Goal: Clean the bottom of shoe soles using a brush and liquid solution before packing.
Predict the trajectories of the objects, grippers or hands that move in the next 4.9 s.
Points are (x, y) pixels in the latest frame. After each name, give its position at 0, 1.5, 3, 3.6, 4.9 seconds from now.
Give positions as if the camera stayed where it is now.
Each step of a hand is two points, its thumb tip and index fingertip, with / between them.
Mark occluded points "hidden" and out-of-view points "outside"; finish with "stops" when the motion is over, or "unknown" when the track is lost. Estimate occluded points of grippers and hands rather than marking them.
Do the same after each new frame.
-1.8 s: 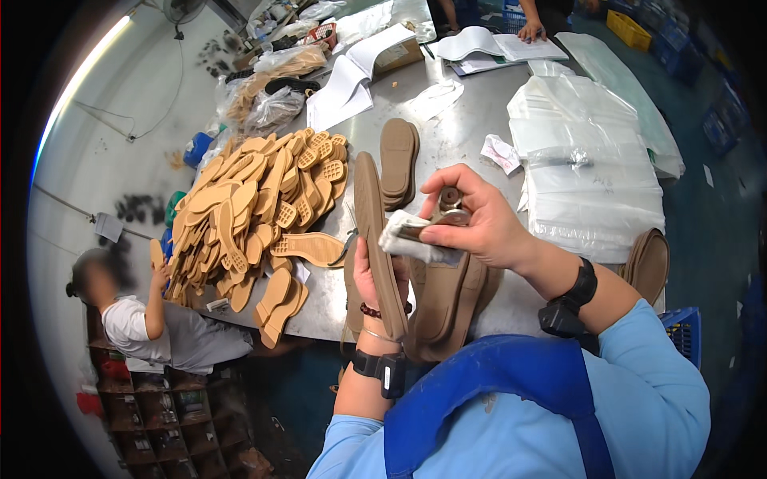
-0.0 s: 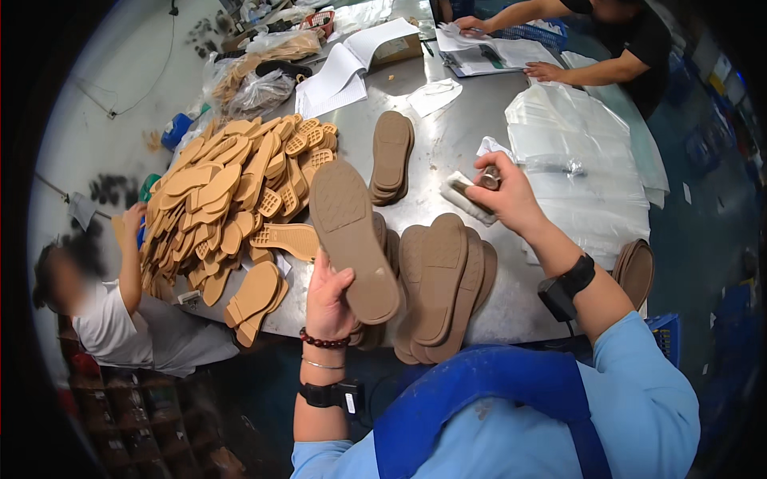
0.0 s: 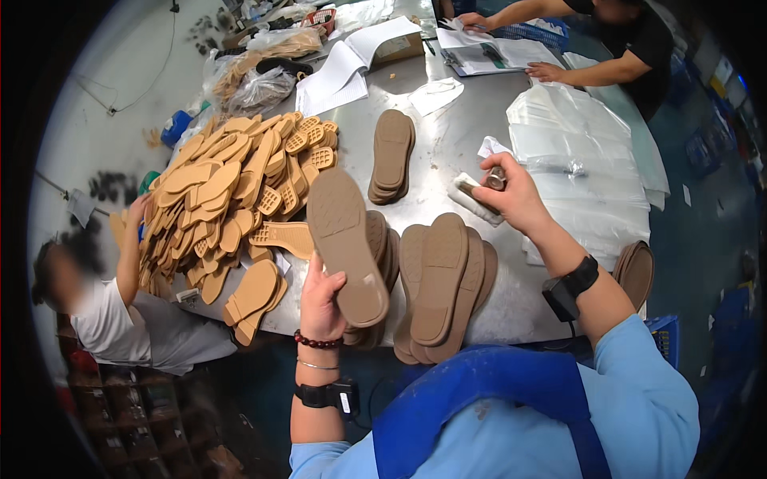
metal clip with white cloth pad: (479, 195) (445, 219) (452, 167) (466, 138) (470, 169)
brown shoe sole: (348, 248) (440, 278) stops
brown shoe sole: (391, 150) (386, 146) (428, 169) (406, 201) (429, 229)
left hand: (346, 279)/(335, 237) (382, 174)/(365, 160) (424, 212)/(424, 164) (405, 231)/(413, 196) (407, 278)/(420, 252)
right hand: (475, 192)/(482, 171) (453, 220)/(445, 207) (456, 169)/(464, 146) (461, 136)/(475, 114) (470, 168)/(481, 143)

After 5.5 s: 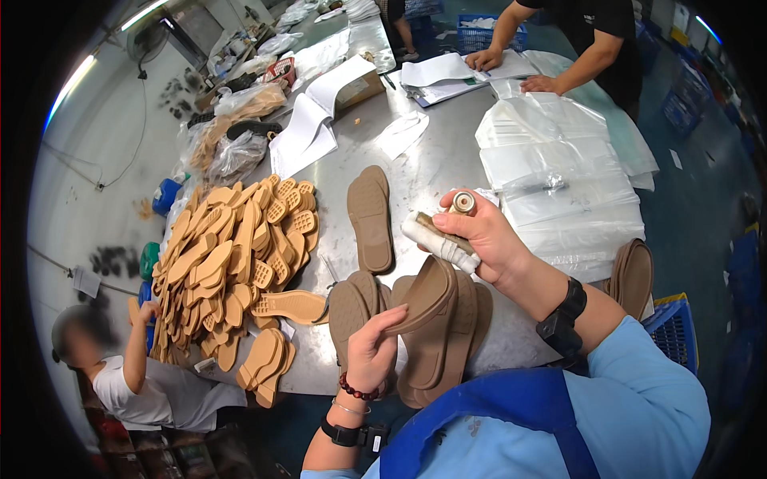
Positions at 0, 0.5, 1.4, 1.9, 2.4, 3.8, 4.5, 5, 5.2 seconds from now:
metal clip with white cloth pad: (445, 234) (415, 276) (436, 255) (475, 219) (375, 225) (351, 204) (415, 181) (369, 184) (377, 221)
brown shoe sole: (422, 299) (397, 313) (396, 295) (435, 337) stops
brown shoe sole: (370, 224) (370, 224) (370, 224) (370, 224) (365, 219) (324, 217) (350, 215) (328, 215) (324, 213)
brown shoe sole: hidden hidden hidden hidden hidden (373, 234) (367, 216) (341, 220) (338, 217)
left hand: (398, 335)/(401, 315) (396, 316)/(399, 295) (374, 320)/(380, 299) (418, 300)/(408, 269) (389, 268)/(366, 253) (348, 250)/(337, 247) (368, 245)/(348, 230) (345, 246)/(330, 230) (351, 241)/(334, 226)
right hand: (434, 220)/(438, 207) (407, 263)/(414, 234) (424, 253)/(426, 229) (468, 217)/(472, 200) (384, 227)/(375, 216) (357, 209)/(349, 200) (411, 184)/(416, 170) (373, 188)/(369, 179) (384, 219)/(380, 206)

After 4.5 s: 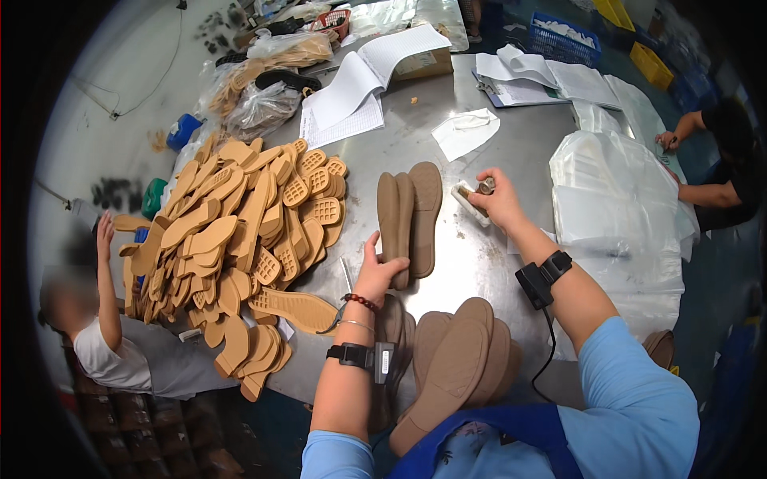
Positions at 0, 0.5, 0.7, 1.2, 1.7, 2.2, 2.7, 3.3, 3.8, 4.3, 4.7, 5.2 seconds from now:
metal clip with white cloth pad: (473, 199) (416, 184) (415, 232) (503, 252) (555, 226) (587, 308) (592, 286) (614, 303) (610, 317) (610, 317) (610, 317) (589, 317)
brown shoe sole: (447, 377) (447, 377) (447, 377) (447, 377) (447, 377) (447, 377) hidden hidden hidden hidden hidden (451, 350)
brown shoe sole: (388, 224) (362, 222) (357, 218) (441, 224) (513, 322) (493, 367) (452, 371) (446, 368) (446, 368) (446, 368) (434, 366) (435, 367)
brown shoe sole: (405, 224) (374, 224) (371, 220) (450, 226) (459, 278) (468, 339) (469, 376) (464, 380) (464, 380) (464, 380) (454, 373) (448, 373)
brown shoe sole: (425, 219) (425, 219) (425, 219) (425, 219) (425, 219) (425, 219) (425, 219) (427, 214) (336, 325) (361, 388) stops
left hand: (400, 262)/(378, 234) (375, 262)/(359, 234) (384, 258)/(364, 230) (439, 285)/(428, 237) (445, 392)/(475, 366) (425, 414)/(457, 416) (431, 443)/(436, 394) (436, 251)/(428, 217) (348, 374)/(337, 336) (398, 396)/(393, 357) (443, 399)/(429, 343) (426, 410)/(417, 373)
right hand: (467, 200)/(475, 184) (417, 188)/(416, 177) (423, 229)/(422, 213) (496, 260)/(508, 237) (540, 231)/(551, 214) (589, 290)/(588, 262) (589, 280)/(599, 267) (612, 292)/(635, 274) (538, 375)/(557, 349) (474, 403)/(481, 380) (500, 389)/(512, 366) (582, 305)/(594, 303)

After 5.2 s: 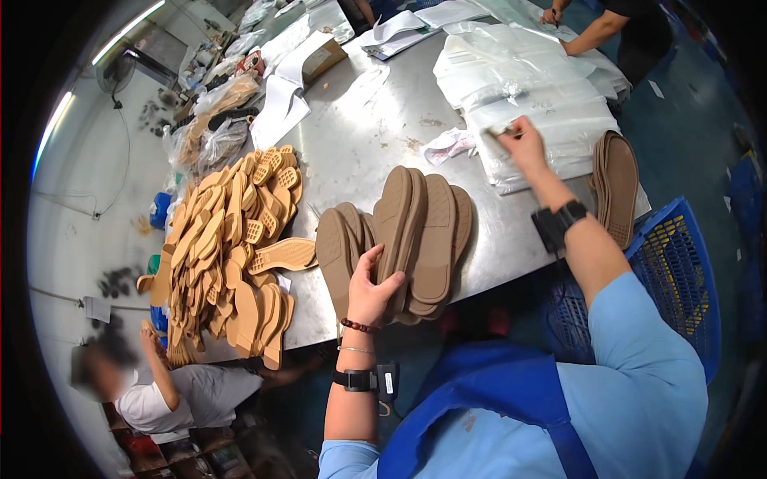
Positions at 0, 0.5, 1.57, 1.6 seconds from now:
metal clip with white cloth pad: (499, 139) (380, 272) (517, 162) (517, 162)
brown shoe sole: (392, 234) (382, 230) stops
left hand: (401, 275)/(382, 248) (394, 283)/(381, 254) (395, 238)/(372, 209) (390, 239)/(369, 210)
right hand: (495, 140)/(506, 135) (395, 260)/(392, 249) (440, 269)/(450, 239) (441, 271)/(450, 240)

